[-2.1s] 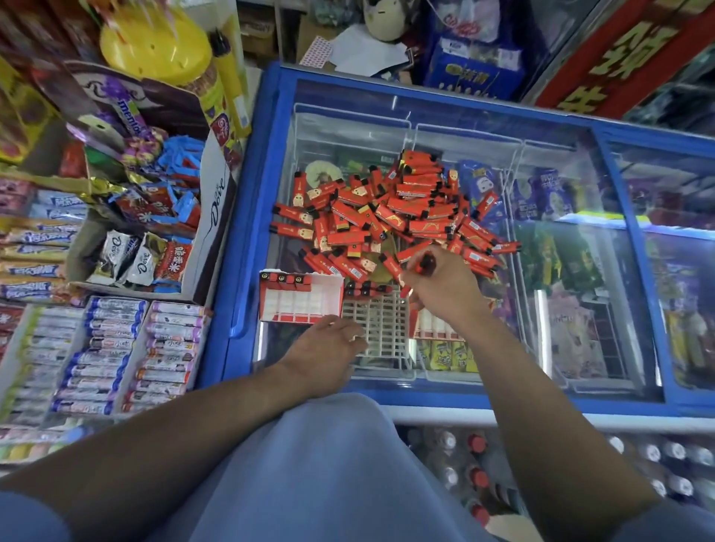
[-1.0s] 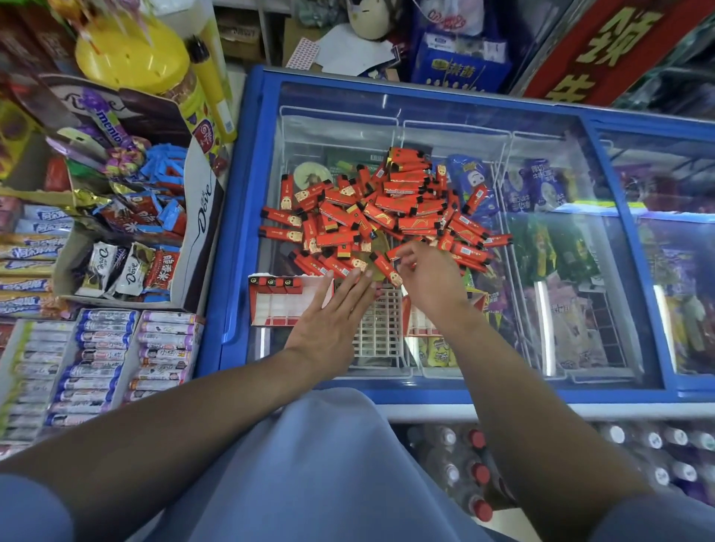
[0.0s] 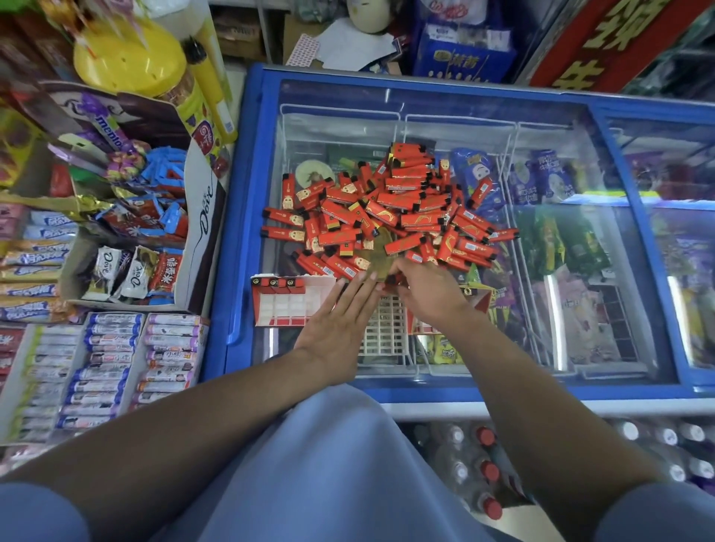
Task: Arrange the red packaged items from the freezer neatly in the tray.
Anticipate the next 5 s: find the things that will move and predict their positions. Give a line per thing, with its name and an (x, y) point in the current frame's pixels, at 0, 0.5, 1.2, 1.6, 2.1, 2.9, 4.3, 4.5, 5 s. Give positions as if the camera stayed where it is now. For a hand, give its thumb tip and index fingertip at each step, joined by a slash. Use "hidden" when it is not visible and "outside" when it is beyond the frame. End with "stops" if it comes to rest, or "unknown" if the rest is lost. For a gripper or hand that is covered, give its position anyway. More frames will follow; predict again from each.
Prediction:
red lighter: (403, 242) (403, 242) (389, 249) (457, 239) (482, 299) hidden hidden hidden hidden
red lighter: hidden hidden hidden hidden (387, 266) (387, 266) (434, 308) (432, 308) hidden
left hand: (355, 337)/(373, 277) (355, 341)/(372, 279) (354, 343)/(372, 280) (356, 341)/(371, 280) (356, 347)/(374, 281) (356, 345)/(373, 282) (359, 351)/(373, 282) stops
right hand: (399, 285)/(393, 274) (400, 300)/(390, 281) (401, 251)/(391, 235) (457, 252)/(464, 242) (485, 299)/(483, 289) (438, 271)/(440, 256) (427, 307)/(429, 304) (427, 306)/(425, 303) (435, 267)/(436, 260)

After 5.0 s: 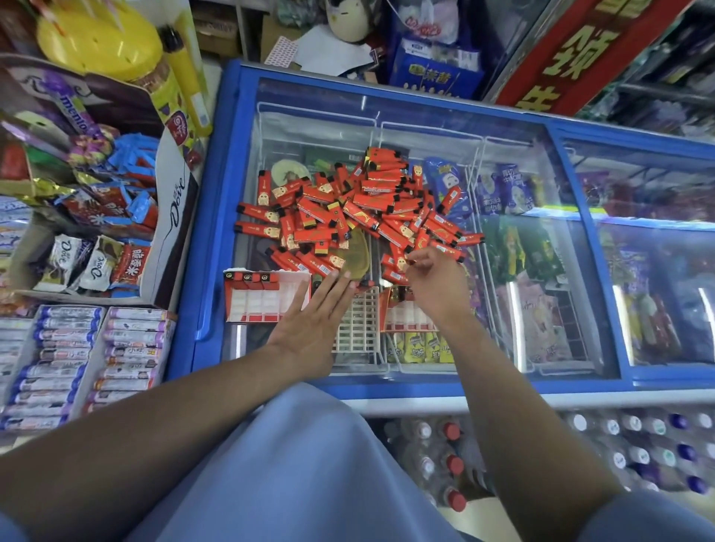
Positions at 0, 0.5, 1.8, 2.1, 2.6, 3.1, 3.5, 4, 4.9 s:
red lighter: (395, 277) (400, 278) (372, 288) (368, 289) hidden hidden hidden hidden hidden
red lighter: hidden hidden (401, 264) (397, 265) (393, 266) (406, 245) (389, 275) (382, 281) (373, 287)
left hand: (334, 346)/(348, 280) (333, 342)/(349, 280) (331, 339)/(342, 278) (329, 338)/(343, 278) (334, 341)/(345, 278) (354, 329)/(384, 284) (341, 336)/(366, 280) (339, 341)/(364, 286) (341, 344)/(364, 286)
right hand: (408, 266)/(408, 260) (396, 269)/(410, 265) (371, 294)/(368, 284) (376, 275)/(377, 270) (406, 272)/(411, 259) (399, 248)/(408, 243) (381, 284)/(384, 276) (378, 285)/(374, 281) (377, 288)/(377, 260)

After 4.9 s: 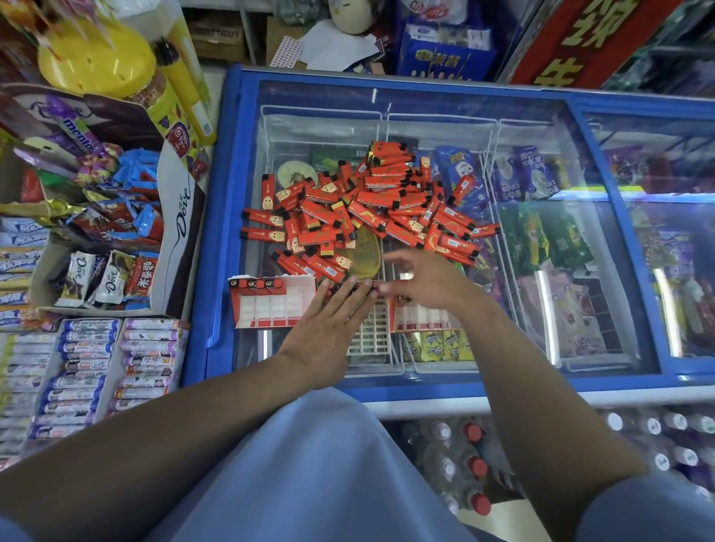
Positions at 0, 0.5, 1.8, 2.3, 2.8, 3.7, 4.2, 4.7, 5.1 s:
red lighter: hidden hidden hidden hidden hidden (326, 263) (333, 265) (354, 264) (376, 246)
red lighter: hidden hidden hidden hidden hidden hidden (327, 243) (348, 244) (376, 241)
left hand: (349, 347)/(369, 287) (352, 349)/(369, 288) (353, 350)/(370, 287) (353, 350)/(370, 287) (336, 333)/(335, 266) (286, 326)/(257, 265) (285, 327)/(259, 265) (292, 318)/(263, 261) (312, 290)/(306, 256)
right hand: (383, 289)/(382, 259) (425, 270)/(419, 269) (392, 289)/(394, 290) (386, 296)/(389, 292) (390, 276)/(393, 275) (341, 265)/(336, 240) (348, 270)/(341, 253) (362, 270)/(360, 260) (393, 255)/(385, 244)

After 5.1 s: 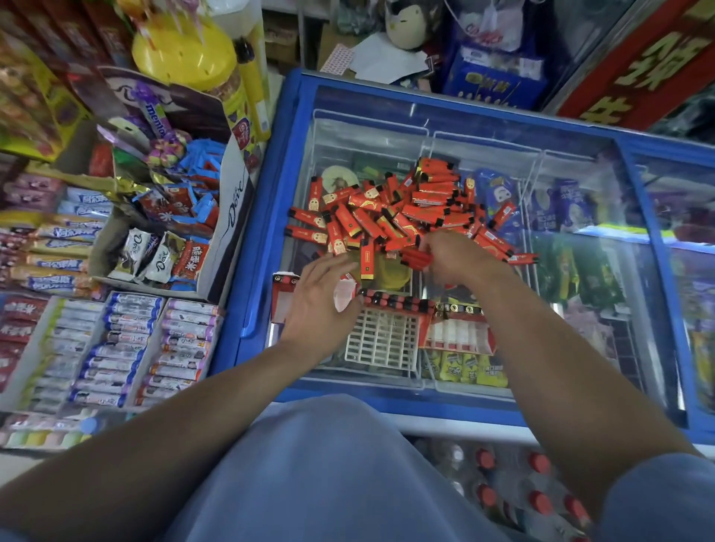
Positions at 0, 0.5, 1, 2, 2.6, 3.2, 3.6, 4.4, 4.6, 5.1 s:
red lighter: (416, 260) (386, 289) (391, 318) (371, 307) (364, 297) (363, 300) (363, 300) hidden hidden hidden
red lighter: (418, 255) (352, 275) (326, 305) (313, 309) (323, 313) (385, 304) (382, 299) hidden hidden hidden
red lighter: hidden (378, 317) (346, 309) (333, 313) (344, 316) (341, 317) (342, 320) (399, 305) (397, 305) hidden
left hand: (355, 295)/(353, 261) (368, 272)/(376, 272) (344, 309)/(348, 307) (339, 317)/(335, 310) (352, 319)/(348, 314) (349, 327)/(355, 329) (351, 335)/(353, 329) (358, 356)/(380, 297) (359, 358)/(380, 300) (358, 368)/(380, 305)
right hand: (434, 271)/(426, 260) (361, 290)/(364, 267) (375, 324)/(372, 316) (376, 309)/(370, 307) (365, 297)/(372, 301) (392, 312)/(390, 297) (386, 311)/(385, 297) (397, 320)/(402, 312) (397, 319)/(397, 311) (417, 288)/(404, 275)

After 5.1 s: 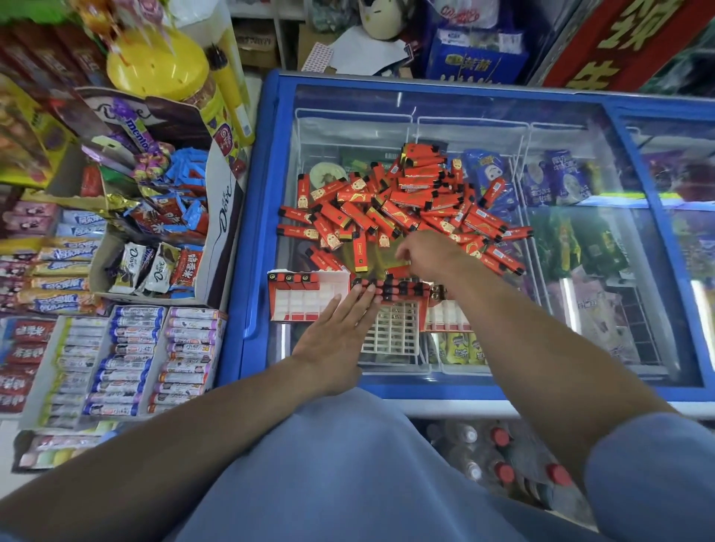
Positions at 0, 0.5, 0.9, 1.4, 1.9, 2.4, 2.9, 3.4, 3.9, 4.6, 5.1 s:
red lighter: (399, 270) (458, 256) (460, 296) (457, 302) (450, 305) (452, 300) (451, 296) hidden hidden hidden hidden
red lighter: hidden hidden hidden hidden hidden hidden hidden (461, 241) (480, 310) (468, 308) (467, 296)
left hand: (359, 356)/(374, 292) (372, 345)/(393, 287) (369, 326)/(399, 270) (369, 333)/(395, 271) (375, 341)/(395, 272) (373, 338)/(397, 271) (379, 335)/(397, 269) (367, 329)/(370, 267) (386, 336)/(392, 272) (389, 346)/(390, 273) (387, 344)/(391, 273)
right hand: (412, 273)/(398, 261) (450, 251)/(448, 233) (459, 304)/(457, 292) (467, 298)/(477, 296) (470, 304)/(473, 305) (447, 291)/(458, 302) (475, 261)/(474, 243) (466, 244)/(472, 236) (487, 303)/(489, 304) (483, 312)/(472, 299) (472, 304)/(467, 295)

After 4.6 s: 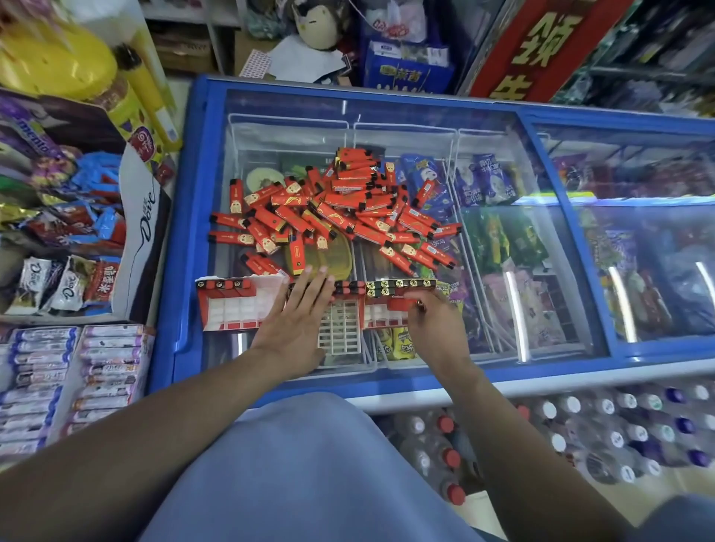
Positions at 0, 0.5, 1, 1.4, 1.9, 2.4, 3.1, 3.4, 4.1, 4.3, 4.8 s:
red lighter: hidden hidden (315, 219) (294, 222) (284, 210) (282, 294) (306, 297) (425, 291) (431, 290) hidden hidden
red lighter: hidden hidden hidden hidden (282, 257) (225, 307) (247, 313) (283, 308) (303, 316) (312, 312) (319, 334)
left hand: (329, 347)/(325, 273) (327, 345)/(326, 274) (310, 319)/(291, 254) (301, 323)/(278, 256) (295, 269)/(293, 254) (232, 311)/(240, 316) (253, 318)/(254, 334) (291, 316)/(287, 321) (309, 325)/(310, 319) (316, 326)/(316, 319) (321, 320)/(329, 312)
right hand: (417, 305)/(406, 294) (406, 299)/(403, 291) (307, 232)/(313, 210) (297, 235)/(302, 226) (273, 230)/(277, 230) (272, 297)/(279, 296) (319, 297)/(323, 293) (424, 298)/(423, 289) (422, 295)/(423, 280) (354, 299)/(358, 276) (321, 343)/(319, 312)

